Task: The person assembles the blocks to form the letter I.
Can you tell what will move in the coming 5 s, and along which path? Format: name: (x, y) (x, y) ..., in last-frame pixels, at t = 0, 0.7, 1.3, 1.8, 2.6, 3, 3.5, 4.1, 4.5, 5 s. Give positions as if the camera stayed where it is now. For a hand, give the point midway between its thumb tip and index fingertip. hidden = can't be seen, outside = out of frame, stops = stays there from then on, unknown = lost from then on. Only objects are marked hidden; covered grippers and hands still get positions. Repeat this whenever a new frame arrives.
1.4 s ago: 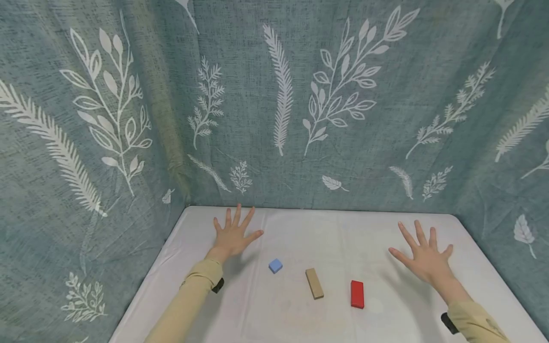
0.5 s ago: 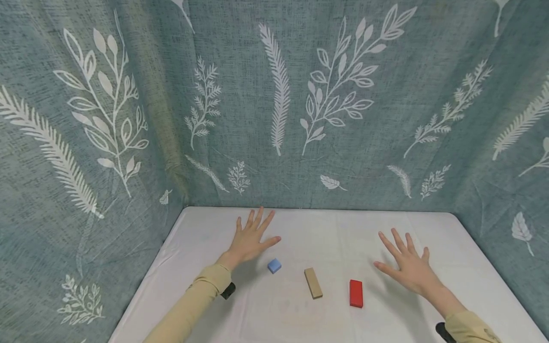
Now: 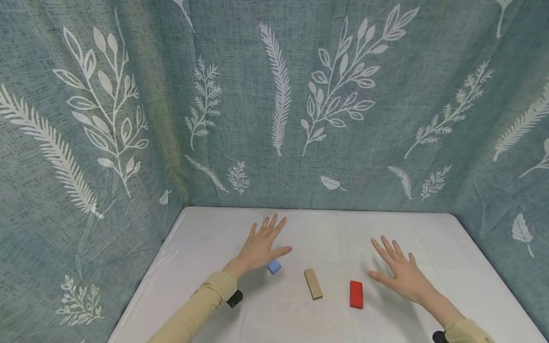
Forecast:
right hand: (356, 252) (349, 261) (345, 269) (344, 280) (342, 288) stops

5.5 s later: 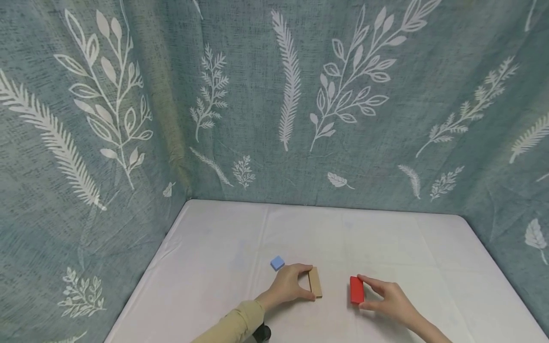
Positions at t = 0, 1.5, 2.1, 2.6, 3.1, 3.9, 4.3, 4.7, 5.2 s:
red rectangular block: (357, 291) (349, 300) (347, 308) (345, 309) (342, 313) stops
right hand: (344, 286) (337, 296) (333, 301) (332, 303) stops

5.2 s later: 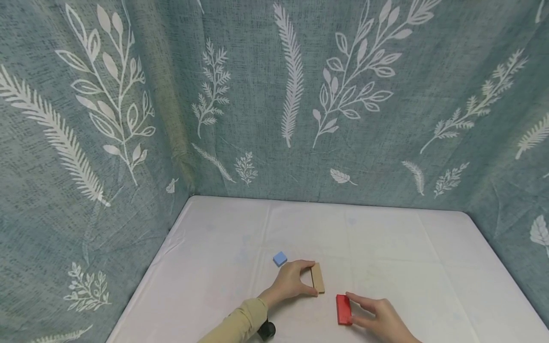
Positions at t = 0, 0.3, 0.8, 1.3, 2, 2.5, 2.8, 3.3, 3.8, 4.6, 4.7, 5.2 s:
long natural wood block: (317, 278) (318, 278) (318, 278) (318, 278) (317, 278) (322, 263) (325, 260) (333, 257) (338, 258) (344, 266) (344, 267) (343, 272)

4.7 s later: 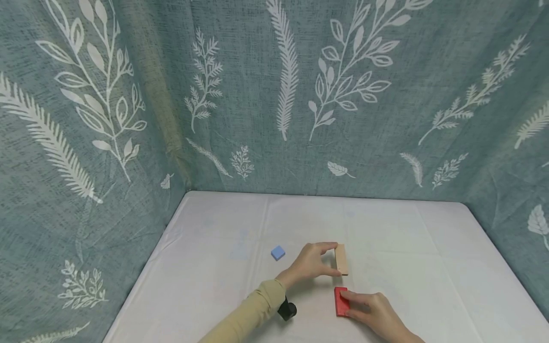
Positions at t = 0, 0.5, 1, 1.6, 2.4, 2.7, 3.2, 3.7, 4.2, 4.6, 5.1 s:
long natural wood block: (341, 260) (341, 265) (337, 269) (338, 271) stops
left hand: (327, 257) (326, 262) (323, 266) stops

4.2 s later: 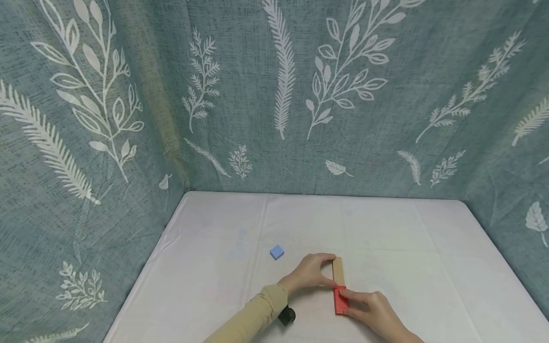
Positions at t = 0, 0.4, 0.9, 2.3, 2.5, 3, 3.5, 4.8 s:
left hand: (324, 269) (324, 269) (324, 268) (324, 268) (324, 267) (321, 258) (287, 232) (265, 250)
right hand: (328, 297) (328, 297) (329, 289) (326, 284) stops

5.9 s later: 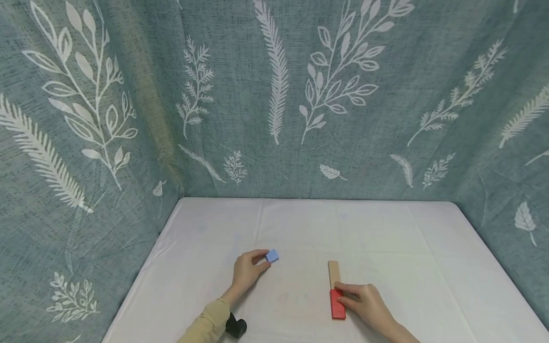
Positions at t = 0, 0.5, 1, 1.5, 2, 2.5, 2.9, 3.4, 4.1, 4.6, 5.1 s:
small blue square block: (272, 256) (272, 256) (271, 256) (273, 249) (280, 233) (292, 219) (301, 214) (309, 211) (323, 214) (325, 221) (330, 226)
left hand: (259, 255) (259, 255) (258, 254) (260, 247) (267, 230) (278, 218) (286, 212) (295, 209) (308, 211) (311, 218) (314, 223)

